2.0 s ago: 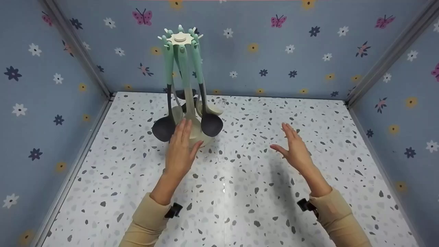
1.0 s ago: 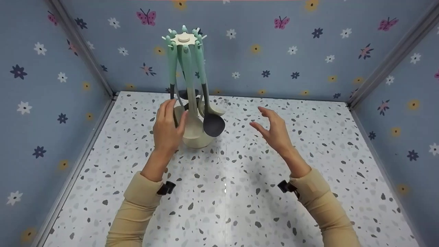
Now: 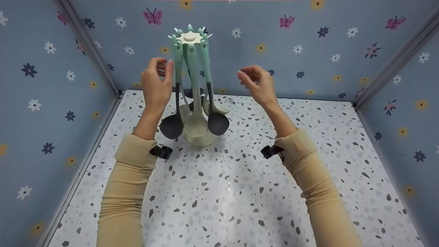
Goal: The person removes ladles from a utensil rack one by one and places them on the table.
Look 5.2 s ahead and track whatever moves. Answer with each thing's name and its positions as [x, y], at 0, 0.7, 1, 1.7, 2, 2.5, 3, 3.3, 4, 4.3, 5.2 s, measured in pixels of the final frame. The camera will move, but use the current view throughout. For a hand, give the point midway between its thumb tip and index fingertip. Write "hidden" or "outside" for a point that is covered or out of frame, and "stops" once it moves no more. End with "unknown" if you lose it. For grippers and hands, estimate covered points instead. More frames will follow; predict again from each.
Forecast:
cream utensil rack: [194, 91] [194, 91] [194, 91] [194, 90] [195, 90] [198, 92] [203, 94] [212, 95] [230, 102] [237, 105] [247, 107]
black ladle with mint handle: [211, 94] [211, 94] [211, 94] [210, 93] [211, 94] [214, 96] [219, 98] [227, 100] [247, 107] [253, 110] [262, 112]
large beige ladle with mint handle: [196, 97] [196, 97] [196, 97] [196, 97] [197, 96] [199, 99] [204, 101] [212, 103] [230, 109] [237, 111] [246, 113]
left hand: [166, 59] [163, 33] [164, 34] [166, 34] [164, 34] [168, 36] [176, 37] [187, 39] [210, 46] [218, 49] [229, 52]
right hand: [234, 70] [211, 38] [205, 35] [204, 35] [207, 35] [213, 39] [221, 41] [230, 44] [254, 49] [263, 53] [273, 56]

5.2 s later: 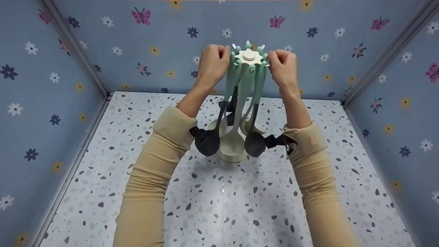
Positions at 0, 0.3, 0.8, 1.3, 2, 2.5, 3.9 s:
left hand: [221, 52] [222, 51] [225, 51] [229, 47] [234, 53] stops
right hand: [265, 56] [265, 55] [264, 55] [267, 62] [264, 93] [250, 112] [251, 120]

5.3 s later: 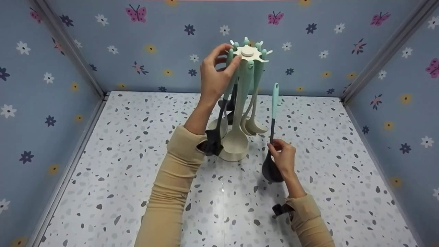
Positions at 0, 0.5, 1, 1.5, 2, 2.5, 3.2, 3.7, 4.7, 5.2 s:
black ladle with mint handle: [272, 132] [270, 144] [268, 149] [266, 154] [266, 156] [266, 157] [268, 163] stops
right hand: [264, 139] [264, 148] [263, 153] [261, 157] [261, 160] [261, 159] [255, 144] [246, 131] [234, 117] [235, 118]

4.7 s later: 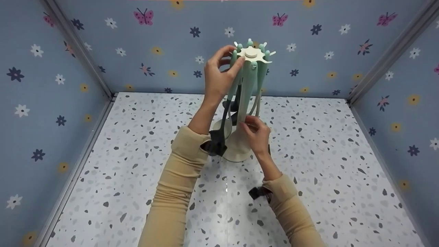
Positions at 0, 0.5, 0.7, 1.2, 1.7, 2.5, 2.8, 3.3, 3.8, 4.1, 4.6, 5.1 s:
large beige ladle with mint handle: [242, 113] [243, 112] [243, 113] [247, 112] [247, 115] [265, 121] [273, 127] [283, 137] [292, 144] [295, 146] [296, 153] [294, 155]
right hand: [238, 117] [238, 118] [238, 119] [240, 119] [240, 123] [256, 131] [266, 135] [276, 142] [285, 148] [288, 151] [291, 156] [290, 158]

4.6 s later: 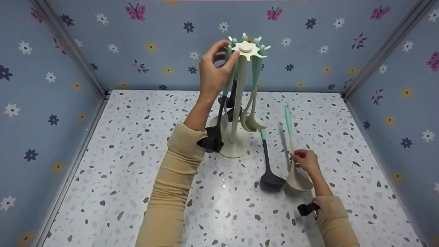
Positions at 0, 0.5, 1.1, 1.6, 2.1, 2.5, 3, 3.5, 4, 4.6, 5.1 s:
large beige ladle with mint handle: [292, 148] [290, 150] [286, 153] [286, 152] [286, 152] [281, 133] stops
right hand: [287, 151] [286, 153] [284, 154] [283, 155] [284, 156] [283, 150] [270, 136] [261, 119] [252, 102] [248, 90] [249, 87]

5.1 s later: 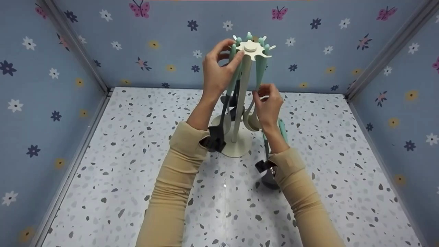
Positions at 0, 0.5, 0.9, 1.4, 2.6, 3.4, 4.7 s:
small beige ladle with mint handle: [257, 94] [256, 95] [255, 97] [257, 98] [266, 99] [290, 110] [328, 129]
right hand: [252, 87] [252, 89] [251, 91] [251, 92] [258, 95] [284, 105] [322, 120]

